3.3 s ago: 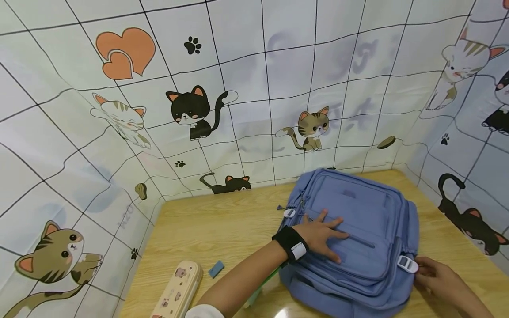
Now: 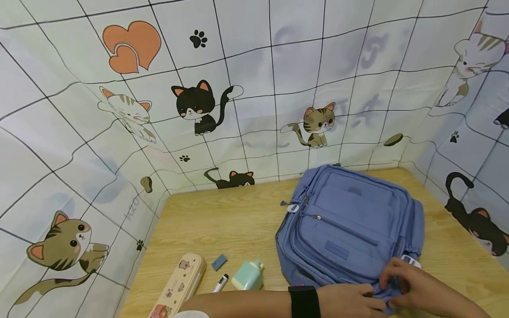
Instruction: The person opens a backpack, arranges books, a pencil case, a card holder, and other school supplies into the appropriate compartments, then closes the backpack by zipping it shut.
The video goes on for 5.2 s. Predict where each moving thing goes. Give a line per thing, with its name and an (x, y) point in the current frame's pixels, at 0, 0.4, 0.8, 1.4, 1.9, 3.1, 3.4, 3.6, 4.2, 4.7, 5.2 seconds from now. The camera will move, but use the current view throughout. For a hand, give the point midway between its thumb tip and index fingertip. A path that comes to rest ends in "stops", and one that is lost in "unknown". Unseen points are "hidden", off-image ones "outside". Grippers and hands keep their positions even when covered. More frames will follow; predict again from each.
left hand: outside outside outside (331, 303) (313, 285) (309, 272) (312, 270) (306, 268) (283, 250) (276, 237) (281, 221)
right hand: (390, 297) (393, 299) (391, 298) (392, 298) (391, 298) (324, 278) (322, 276) (324, 277) (327, 279) (329, 282) (329, 283)

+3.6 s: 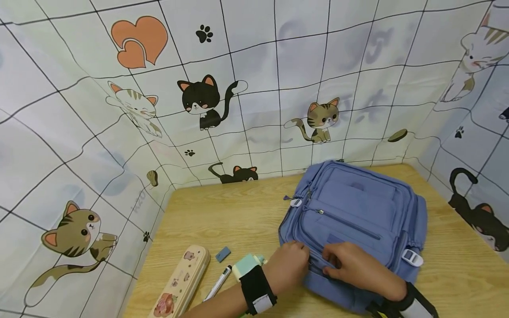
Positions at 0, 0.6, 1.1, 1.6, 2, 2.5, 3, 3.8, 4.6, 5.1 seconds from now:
left hand: (308, 260) (285, 243) (279, 230) (284, 215) (288, 206) (293, 201) (292, 202) (271, 250) (302, 191) (313, 192)
right hand: (326, 269) (329, 271) (331, 274) (330, 275) (329, 275) (328, 276) (328, 278) (323, 261) (314, 192) (316, 193)

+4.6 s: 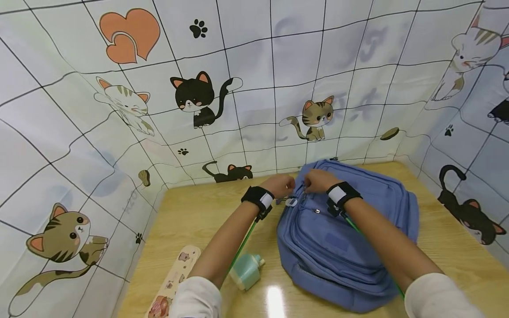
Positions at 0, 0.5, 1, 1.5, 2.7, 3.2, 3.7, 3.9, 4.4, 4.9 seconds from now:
left hand: (298, 190) (309, 191) (307, 195) (303, 201) (292, 222) stops
right hand: (310, 191) (311, 191) (308, 189) (308, 190) (308, 190) (308, 189) (299, 222) (298, 223) stops

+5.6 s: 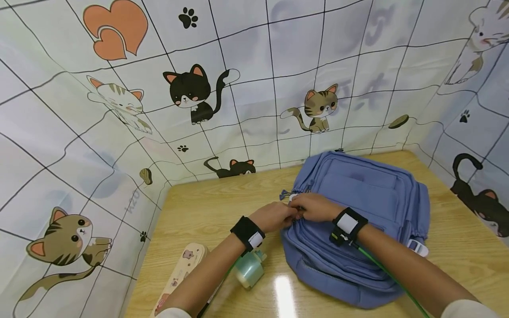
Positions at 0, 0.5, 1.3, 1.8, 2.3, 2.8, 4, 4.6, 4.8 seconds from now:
right hand: (299, 214) (298, 215) (298, 213) (296, 211) (299, 204) (298, 204) (322, 251) (360, 273) (374, 277)

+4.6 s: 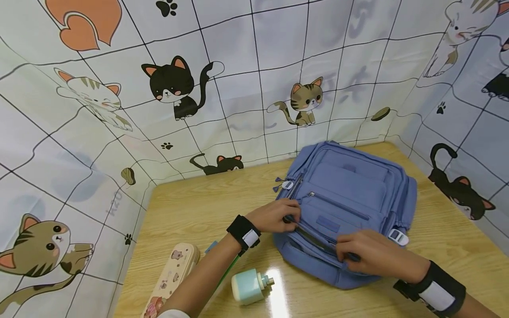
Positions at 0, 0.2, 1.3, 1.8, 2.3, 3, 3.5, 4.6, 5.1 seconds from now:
mint green pencil sharpener: (249, 287) (249, 287) (249, 287) (249, 287) (258, 283) (304, 225) (326, 201) (314, 195) (314, 195)
cream cartoon pencil case: (170, 280) (170, 280) (170, 280) (170, 280) (170, 280) (170, 280) (170, 280) (170, 280) (181, 272)
left hand: (300, 226) (300, 225) (303, 215) (300, 211) (275, 281) (310, 230) (332, 204) (229, 228) (195, 269)
right hand: (348, 263) (361, 266) (378, 244) (348, 215) (358, 197) (361, 194) (364, 190) (361, 192) (362, 194)

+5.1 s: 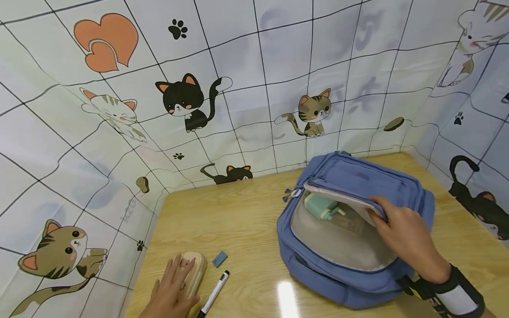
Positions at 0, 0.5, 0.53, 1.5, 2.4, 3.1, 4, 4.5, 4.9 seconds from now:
cream cartoon pencil case: (184, 281) (191, 270) (192, 265) (368, 244) hidden hidden hidden hidden hidden
left hand: (202, 277) (203, 268) (204, 265) (373, 247) (390, 255) (372, 238) stops
right hand: (370, 207) (371, 207) (371, 207) (372, 206) (416, 242) (402, 272) (388, 292) (362, 292) (347, 286)

